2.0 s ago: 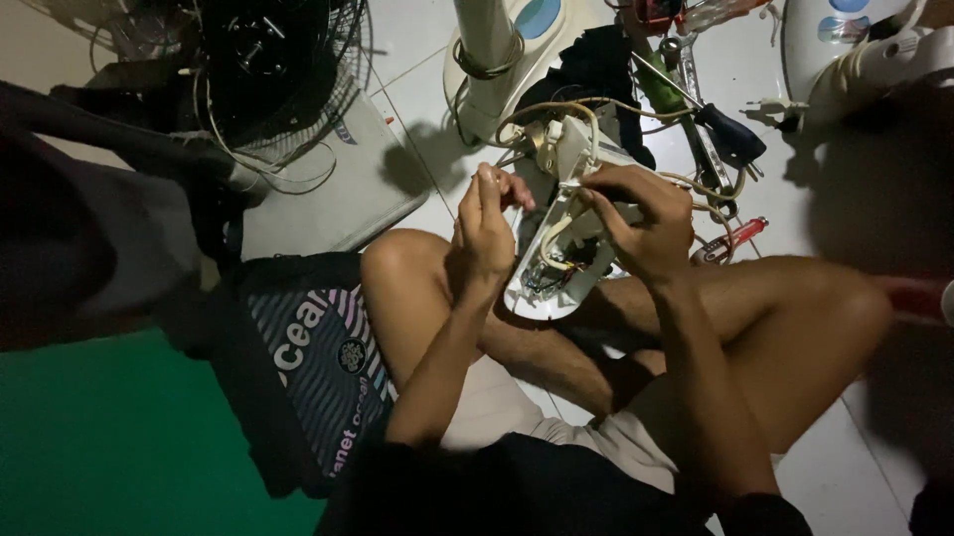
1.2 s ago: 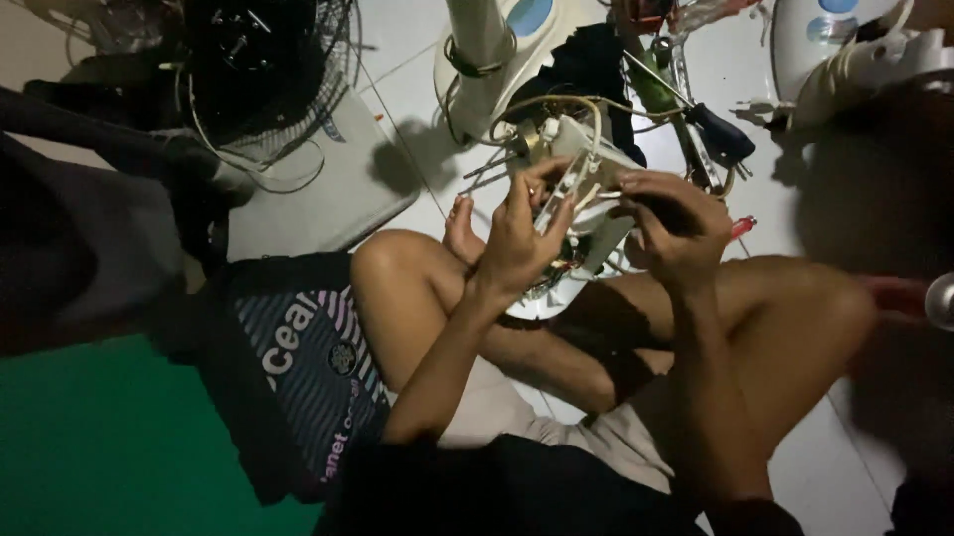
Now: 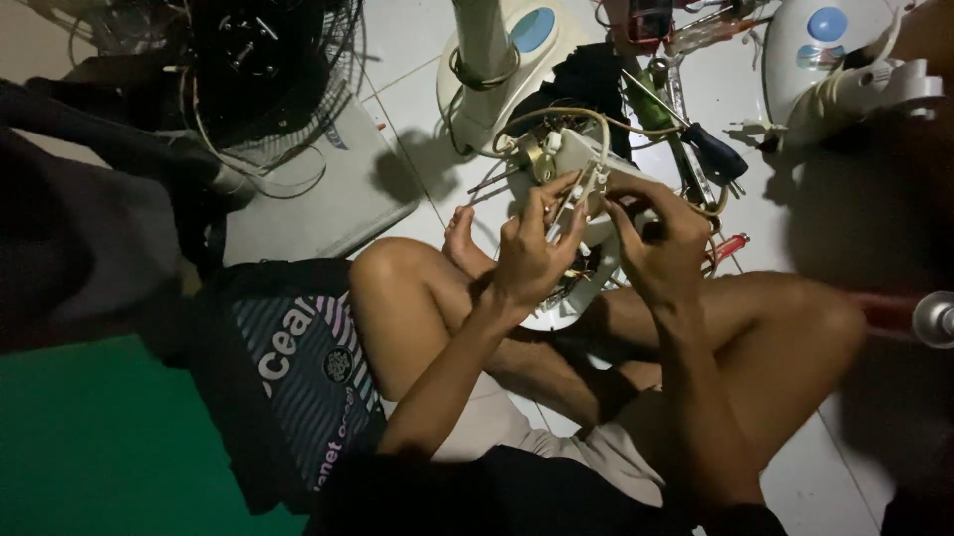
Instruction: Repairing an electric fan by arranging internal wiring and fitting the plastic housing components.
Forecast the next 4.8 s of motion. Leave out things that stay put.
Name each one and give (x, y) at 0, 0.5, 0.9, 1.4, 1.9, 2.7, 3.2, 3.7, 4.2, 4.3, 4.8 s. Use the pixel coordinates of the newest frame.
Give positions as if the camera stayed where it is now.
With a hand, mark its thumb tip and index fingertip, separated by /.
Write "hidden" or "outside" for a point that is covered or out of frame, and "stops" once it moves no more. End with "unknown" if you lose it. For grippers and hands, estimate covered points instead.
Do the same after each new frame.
beige power cord: (604, 127) (620, 128) stops
left hand: (583, 199)/(561, 216) (600, 209)/(568, 228) (602, 209)/(571, 226) (602, 205)/(570, 224) (608, 206)/(574, 226) (604, 206)/(576, 221) (606, 208)/(578, 223) stops
right hand: (607, 200)/(610, 189) (612, 204)/(623, 184) (616, 202)/(623, 190) (611, 197)/(615, 193) (613, 196)/(621, 201) (615, 194)/(618, 197) (614, 194)/(620, 200) (614, 188)/(618, 202) (614, 183)/(623, 221) (610, 185)/(623, 224) (603, 199)/(630, 205)

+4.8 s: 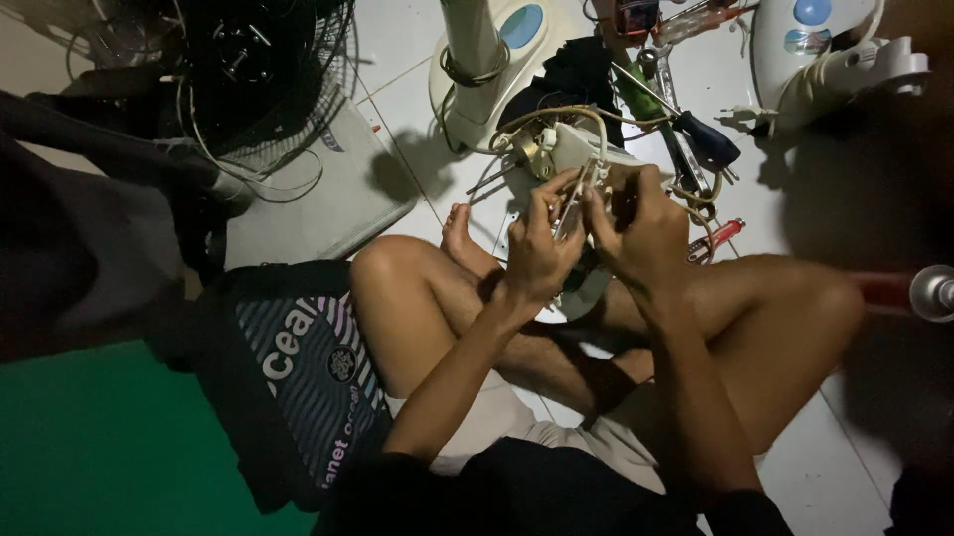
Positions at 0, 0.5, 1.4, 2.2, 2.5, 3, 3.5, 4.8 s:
white plastic fan housing: (593, 229) (593, 228) (589, 229) (580, 230) (589, 228) (591, 231) (604, 225) (614, 233)
dark-handled screwdriver: (684, 121) (684, 121) (684, 121) (684, 121) (684, 121) (687, 124) (848, 255) (780, 317)
beige power cord: (601, 121) (601, 119) (595, 122) (582, 129) (575, 125) (580, 132) (605, 128) (620, 145)
left hand: (588, 195)/(571, 215) (592, 200)/(569, 215) (587, 194)/(558, 205) (581, 196)/(543, 201) (574, 193)/(550, 191) (572, 202)/(555, 199) (596, 200)/(583, 179) (608, 214)/(592, 195)
right hand: (589, 190)/(616, 194) (598, 180)/(606, 200) (595, 203)/(591, 203) (585, 209)/(586, 201) (677, 157)/(675, 148) (724, 141)/(729, 135) (943, 332)/(930, 263) (825, 368)/(915, 356)

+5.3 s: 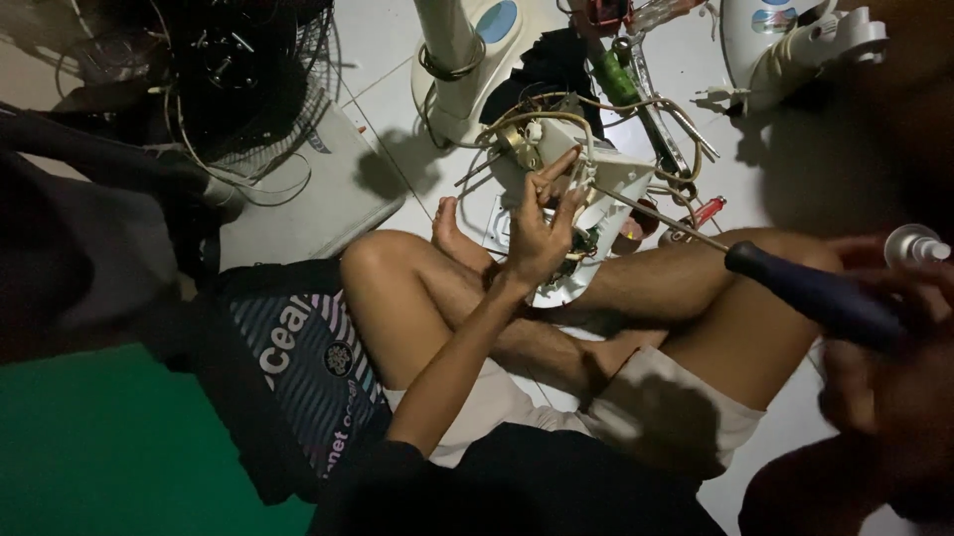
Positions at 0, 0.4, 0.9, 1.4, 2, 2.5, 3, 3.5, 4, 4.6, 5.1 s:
white plastic fan housing: (590, 213) (590, 213) (578, 213) (583, 215) (558, 218) (557, 216) (550, 212) (547, 211) stops
dark-handled screwdriver: (757, 265) (796, 250) (683, 109) (668, 122) stops
beige power cord: (586, 127) (584, 127) (578, 125) (587, 125) (559, 126) (548, 125) (541, 117) (541, 113) (542, 113) (534, 106) (538, 99)
left hand: (582, 196)/(557, 198) (578, 192)/(563, 176) (582, 197)/(540, 198) (579, 196)/(534, 198) (556, 194)/(530, 180) (543, 207)/(524, 187) (537, 189)/(499, 190) (532, 180)/(495, 190) (532, 192)/(502, 195) (523, 186)/(502, 184) (524, 182)/(507, 163)
right hand: (841, 324)/(876, 256) (902, 310)/(928, 296) (700, 124)/(735, 123) (660, 151)/(672, 136) (546, 209)/(564, 199) (548, 204)/(559, 195) (540, 194)/(553, 183) (542, 193)/(539, 187) (543, 190)/(541, 186) (563, 200)/(560, 186) (547, 216)/(541, 203)

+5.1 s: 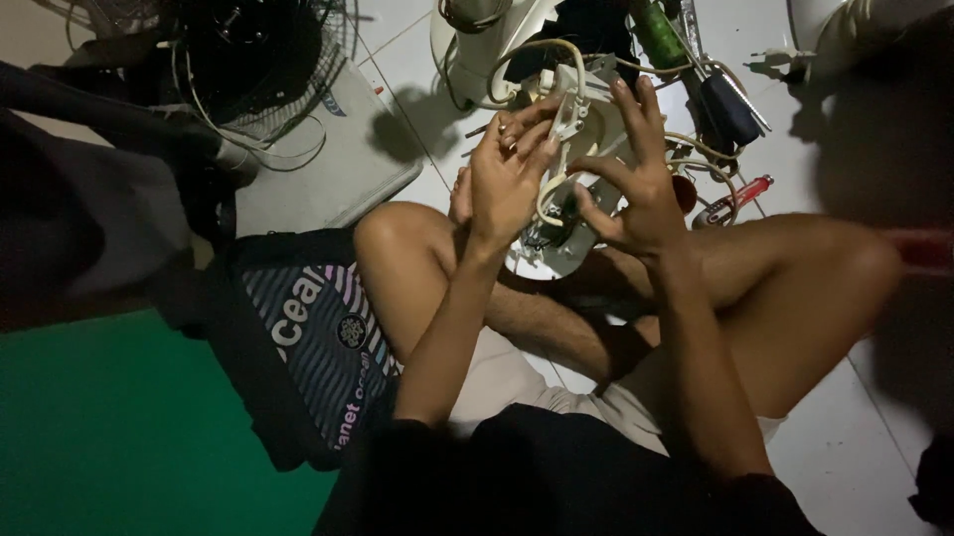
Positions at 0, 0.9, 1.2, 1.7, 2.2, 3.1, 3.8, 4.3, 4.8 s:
white plastic fan housing: (569, 177) (570, 174) (568, 171) (567, 173) (562, 174) (563, 174) (565, 175) (577, 173) (592, 174)
beige power cord: (575, 54) (578, 50) (576, 44) (573, 45) (576, 45) (577, 46) (576, 48) (581, 42) (569, 32)
left hand: (553, 149)/(535, 127) (553, 146)/(532, 119) (552, 139)/(535, 104) (548, 136)/(528, 140) (493, 130)/(519, 130) (472, 139)/(496, 159) (509, 139)/(519, 130) (554, 204)/(533, 168) (546, 208)/(544, 160)
right hand: (575, 188)/(569, 174) (561, 175)/(551, 154) (566, 174)/(553, 148) (560, 177)/(558, 131) (556, 176)/(560, 128) (563, 179)/(562, 133) (565, 177)/(563, 134) (577, 166)/(595, 114) (576, 44)/(588, 28)

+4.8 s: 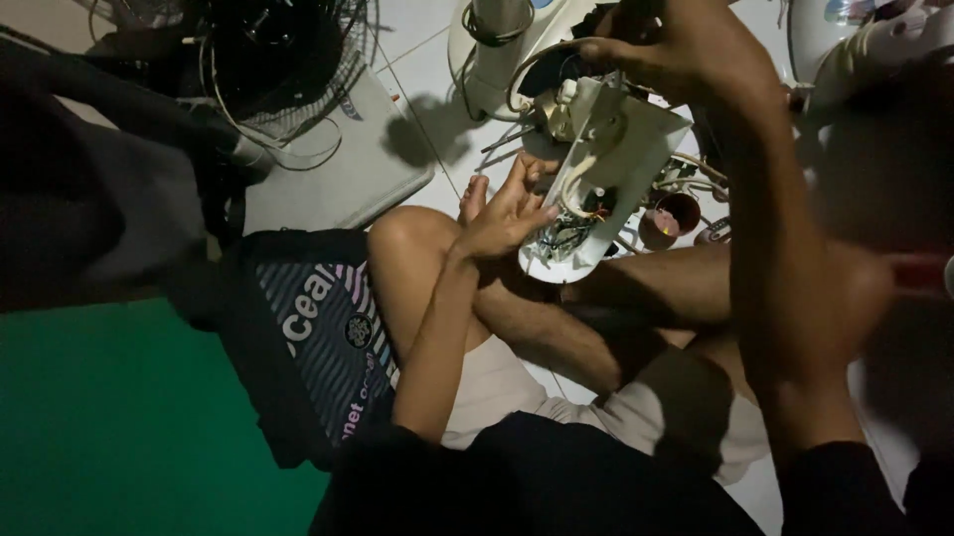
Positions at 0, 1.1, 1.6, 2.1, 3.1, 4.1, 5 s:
white plastic fan housing: (599, 182) (594, 175) (586, 181) (581, 180) (581, 183) (577, 181) (572, 174)
beige power cord: (584, 46) (594, 50) (579, 62) (568, 63) (563, 68) (564, 70) (567, 52)
left hand: (554, 213)/(553, 168) (558, 184)/(547, 158) (560, 166)/(536, 155) (557, 142)/(526, 140) (567, 155)/(533, 151) (566, 154)/(529, 144) (564, 146)/(535, 122)
right hand: (591, 57)/(602, 43) (597, 82)/(606, 79) (581, 102)/(601, 82) (578, 106)/(572, 87) (577, 104)/(572, 94) (569, 100)/(572, 93) (571, 84)/(579, 83)

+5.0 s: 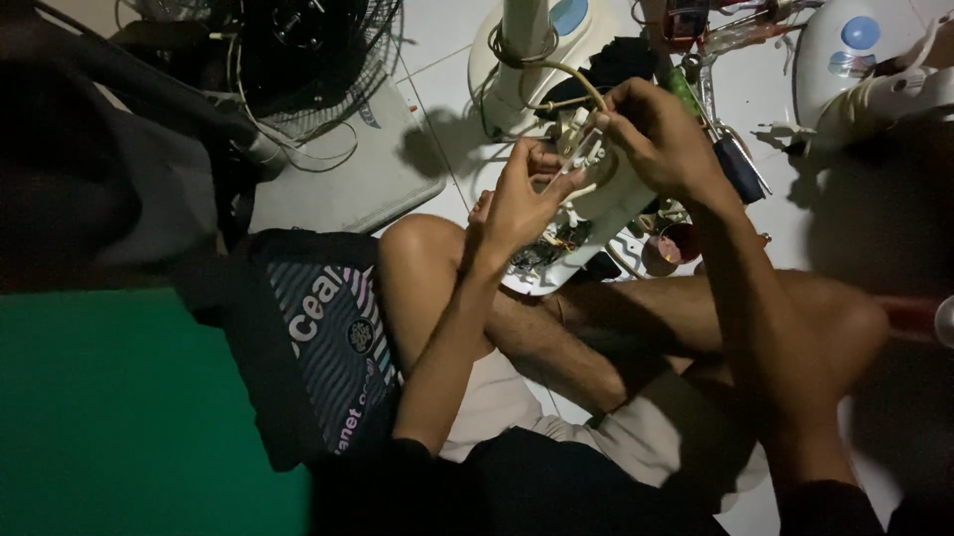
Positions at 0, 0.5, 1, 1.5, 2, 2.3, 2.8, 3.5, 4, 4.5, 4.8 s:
white plastic fan housing: (587, 205) (586, 204) (590, 205) (589, 208) (590, 207) (595, 204) (596, 205) (595, 200) (599, 205) (605, 211) (629, 211)
beige power cord: (593, 92) (603, 89) (598, 90) (594, 92) (596, 96) (593, 94) (592, 100) (596, 91) (580, 106) (590, 127) hidden
left hand: (581, 179)/(555, 153) (589, 154)/(553, 134) (590, 159)/(560, 147) (582, 164)/(552, 151) (585, 155)/(550, 159) (593, 159)/(552, 160) (592, 165)/(554, 160) (584, 161)/(543, 167) (580, 179)/(546, 167) (585, 161)/(589, 113) (604, 135)/(609, 123)
right hand: (595, 122)/(601, 122) (634, 124)/(647, 112) (596, 165)/(610, 173) (589, 168)/(597, 167) (584, 155)/(599, 169) (614, 167)/(620, 155) (604, 160)/(615, 141) (601, 159)/(600, 167) (589, 164)/(598, 162) (590, 169)/(603, 176) (601, 183)/(610, 180)

